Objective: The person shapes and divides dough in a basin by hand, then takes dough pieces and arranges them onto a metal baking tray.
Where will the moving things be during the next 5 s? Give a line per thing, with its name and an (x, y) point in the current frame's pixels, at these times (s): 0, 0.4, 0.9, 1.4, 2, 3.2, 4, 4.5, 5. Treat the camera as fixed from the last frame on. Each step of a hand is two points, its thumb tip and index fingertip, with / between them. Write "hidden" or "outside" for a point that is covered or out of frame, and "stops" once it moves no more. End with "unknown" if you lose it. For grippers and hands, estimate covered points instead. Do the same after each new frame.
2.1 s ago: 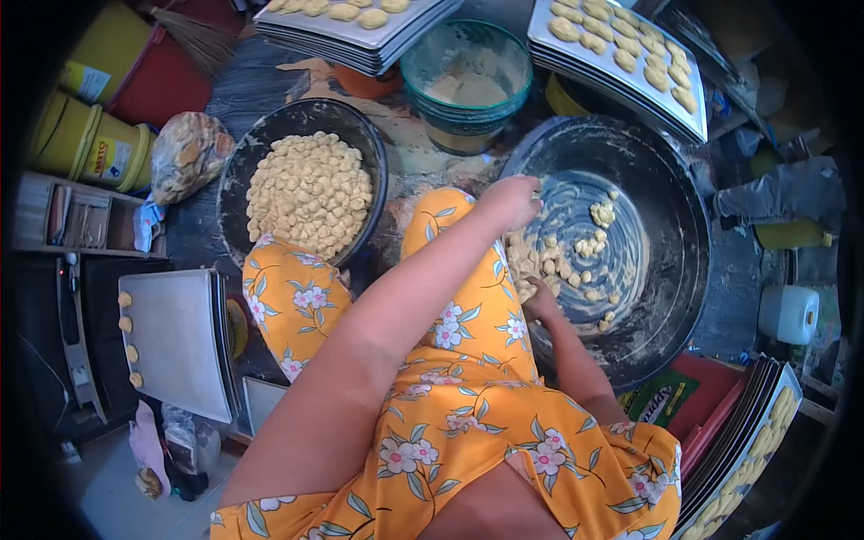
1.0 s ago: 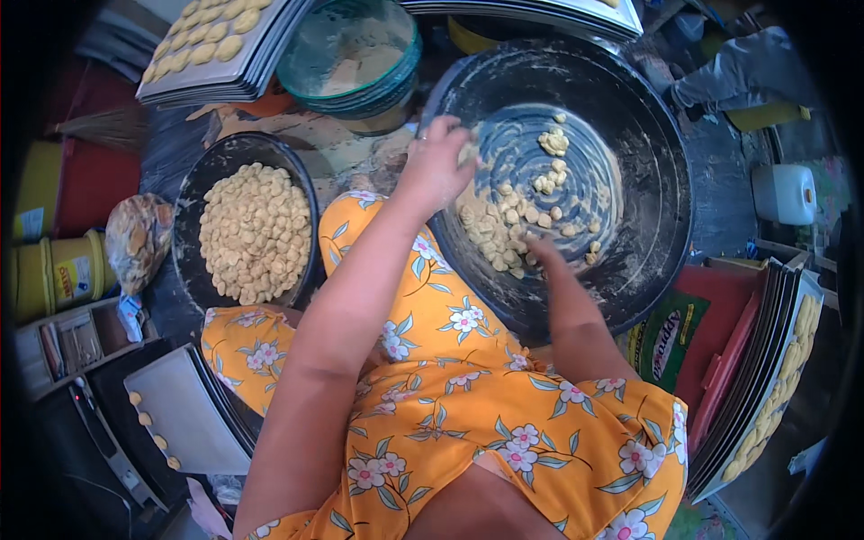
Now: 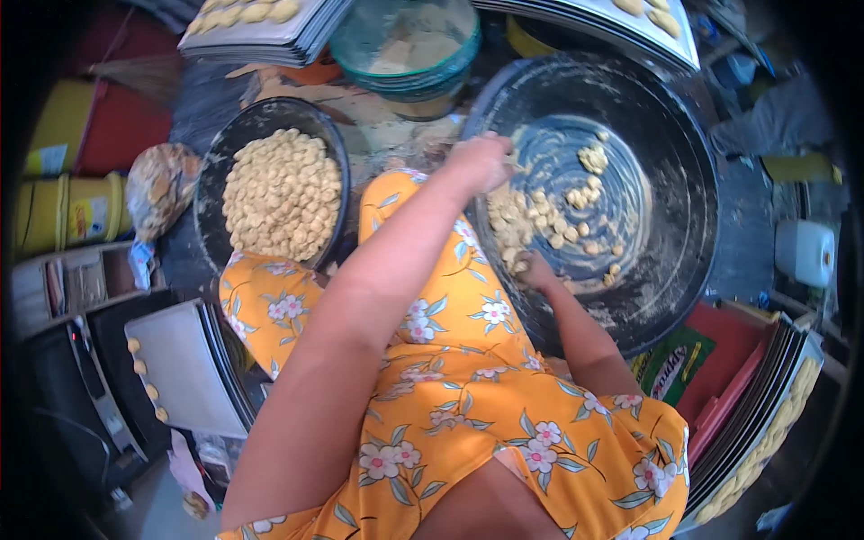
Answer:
handful of dough pieces: (516, 254) (493, 143) (240, 229) hidden hidden hidden hidden hidden hidden
handful of dough pieces: hidden hidden hidden (500, 224) hidden hidden (493, 213) (518, 246) (517, 234)
left hand: (511, 171)/(507, 152) (460, 164)/(457, 151) (463, 172)/(458, 162) (401, 125)/(396, 116) (320, 188)/(318, 169) (523, 183)/(523, 165) (496, 183)/(487, 171) (488, 181)/(483, 173) (474, 179)/(475, 172)
right hand: (522, 272)/(521, 253) (498, 150)/(495, 117) (247, 141)/(248, 128) (491, 254)/(502, 254) (417, 149)/(421, 147) (499, 214)/(507, 200) (491, 233)/(492, 211) (519, 258)/(535, 227) (525, 249)/(530, 231)

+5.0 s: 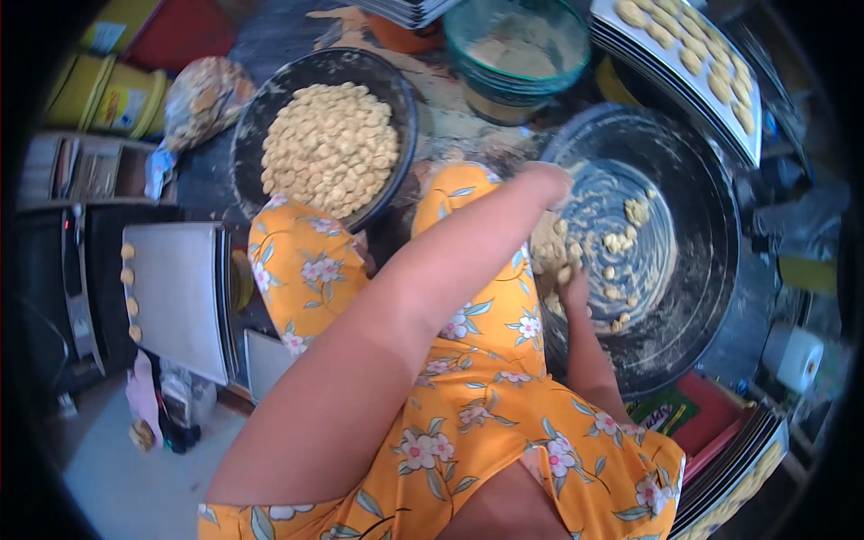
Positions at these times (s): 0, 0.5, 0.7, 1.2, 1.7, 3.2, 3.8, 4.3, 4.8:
handful of dough pieces: (553, 263) (539, 147) (345, 75) hidden hidden hidden hidden hidden hidden
handful of dough pieces: hidden hidden hidden hidden hidden (560, 285) (544, 265) (578, 250) (568, 258)
left hand: (553, 199)/(554, 193) (468, 73)/(466, 78) (260, 68)/(256, 70) (315, 72)/(309, 68) (370, 131)/(362, 109) (380, 145)/(376, 126) (608, 241)/(611, 221) (578, 234)/(578, 214) (594, 233)/(595, 214)
right hand: (558, 281)/(568, 266) (536, 174)/(537, 140) (338, 117)/(326, 70) (455, 82)/(462, 68) (463, 165)/(462, 159) (586, 200)/(587, 194) (538, 278)/(542, 279) (603, 284)/(624, 287) (575, 227)/(583, 222)

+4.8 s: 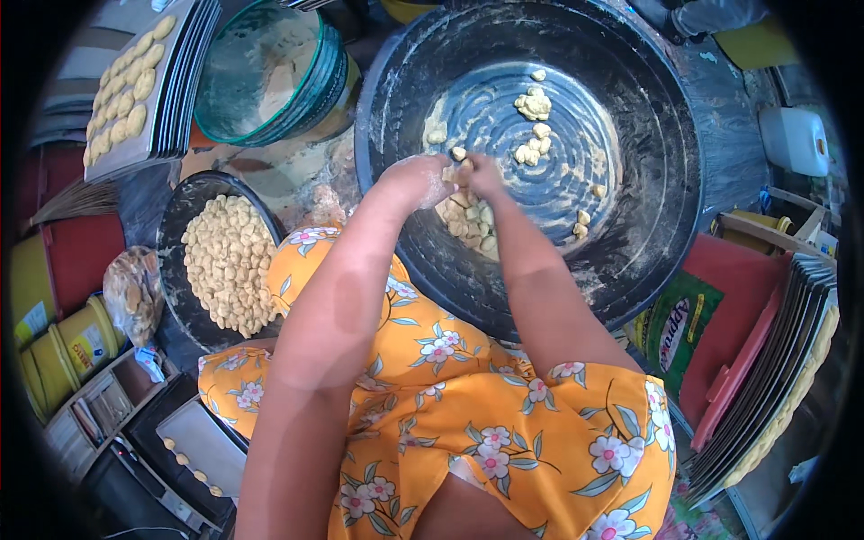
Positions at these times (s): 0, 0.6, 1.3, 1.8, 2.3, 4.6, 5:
handful of dough pieces: (466, 213) (464, 225) (552, 229) (448, 219) (464, 215) (170, 279) hidden
left hand: (452, 188)/(445, 163) (451, 188)/(443, 163) (445, 196)/(436, 174) (438, 188)/(429, 165) (446, 171)/(436, 146) (115, 292)/(109, 292) (330, 164)/(311, 139)
right hand: (461, 168)/(467, 156) (459, 245)/(476, 234) (572, 194)/(588, 175) (451, 218)/(452, 206) (435, 199)/(433, 186) (186, 288)/(180, 226) (469, 173)/(472, 164)

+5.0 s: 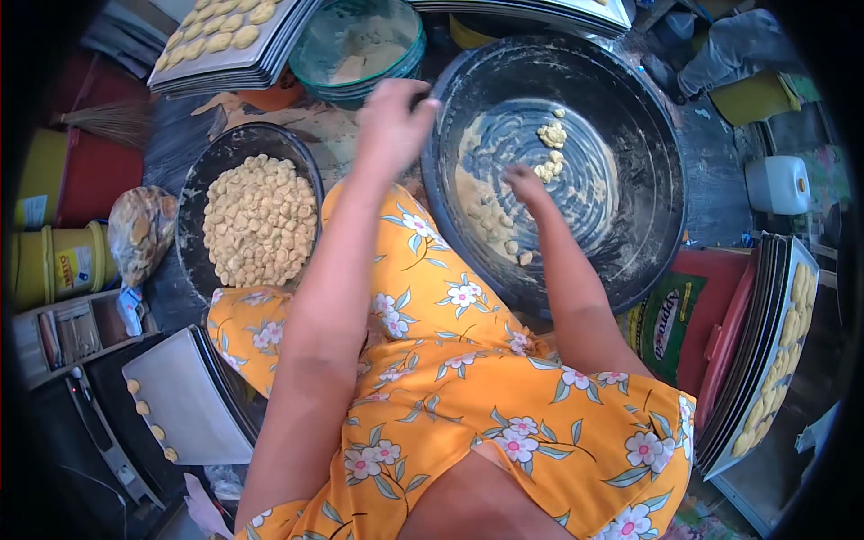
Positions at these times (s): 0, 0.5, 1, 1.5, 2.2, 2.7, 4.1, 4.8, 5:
handful of dough pieces: (497, 229) (489, 221) (492, 236) (507, 255) (510, 246) (290, 169) hidden hidden hidden
left hand: (436, 104)/(422, 87) (471, 158)/(465, 147) (459, 162)/(451, 152) (454, 164)/(448, 153) (464, 163)/(456, 153) (446, 157)/(441, 122) (486, 505)/(503, 480) (602, 386)/(623, 361) (595, 402)/(638, 345)
right hand: (501, 174)/(503, 171) (487, 216)/(504, 204) (489, 232)/(486, 226) (496, 255)/(498, 253) (508, 247)/(506, 234) (315, 164)/(301, 137) (382, 185)/(372, 140) (453, 215)/(464, 215) (458, 182)/(471, 167)

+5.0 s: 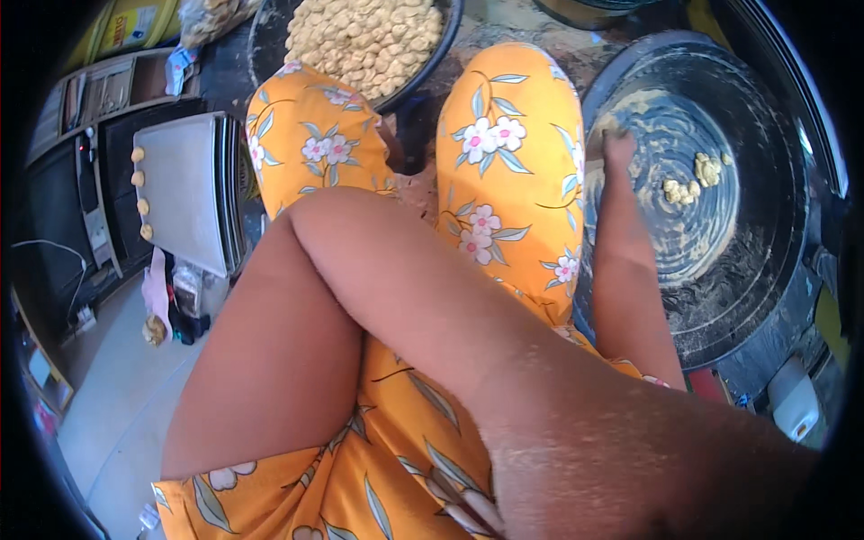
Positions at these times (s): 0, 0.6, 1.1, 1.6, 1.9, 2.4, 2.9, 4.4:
clump of dough pieces: (680, 192) (680, 192) (680, 202) (645, 155) (642, 154) (650, 153) (651, 154) (684, 155)
left hand: outside (661, 279)/(681, 250) (667, 175)/(673, 152) (657, 148)/(657, 125) (660, 149)/(660, 124) (660, 141)/(659, 120) (665, 148)/(664, 123) (689, 166)/(680, 140)
right hand: (604, 130)/(625, 129) (612, 194)/(607, 191) (712, 213)/(709, 212) (586, 201)/(584, 193) (628, 208)/(625, 209) (586, 223)/(585, 230) (580, 166)/(582, 178) (695, 154)/(688, 138)

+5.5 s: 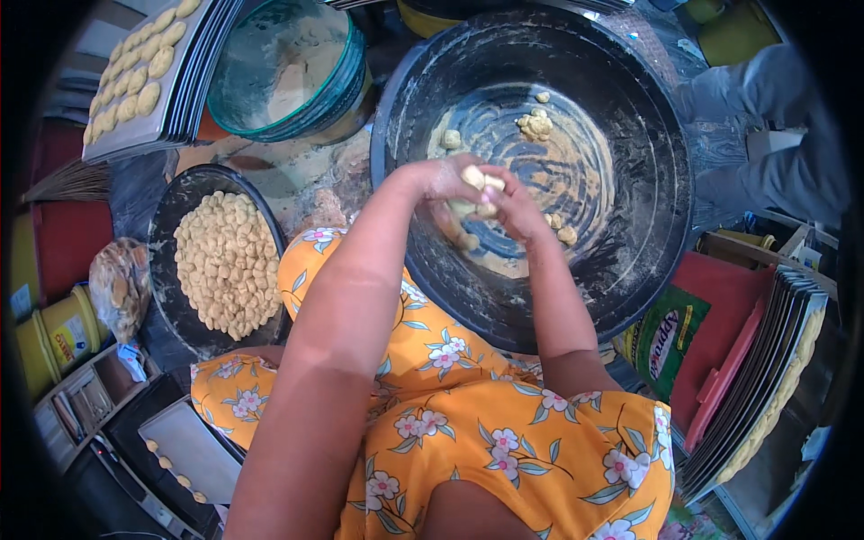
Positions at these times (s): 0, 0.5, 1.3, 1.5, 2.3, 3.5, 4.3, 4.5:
clump of dough pieces: (478, 188) (467, 164) (467, 206) (467, 206) (467, 240) (510, 255) (517, 219) (521, 198)
left hand: (492, 203)/(486, 175) (476, 159)/(479, 144) (454, 156)/(445, 149) (465, 156)/(458, 146) (450, 168)/(441, 157) (460, 179)/(455, 168) (504, 158)/(511, 153) (509, 151)/(507, 141)
right hand: (484, 190)/(480, 171) (458, 189)/(466, 152) (517, 129)/(515, 133) (442, 165)/(455, 145) (461, 234)/(468, 226) (508, 249)/(509, 232) (526, 192)/(521, 162) (525, 188)/(538, 149)

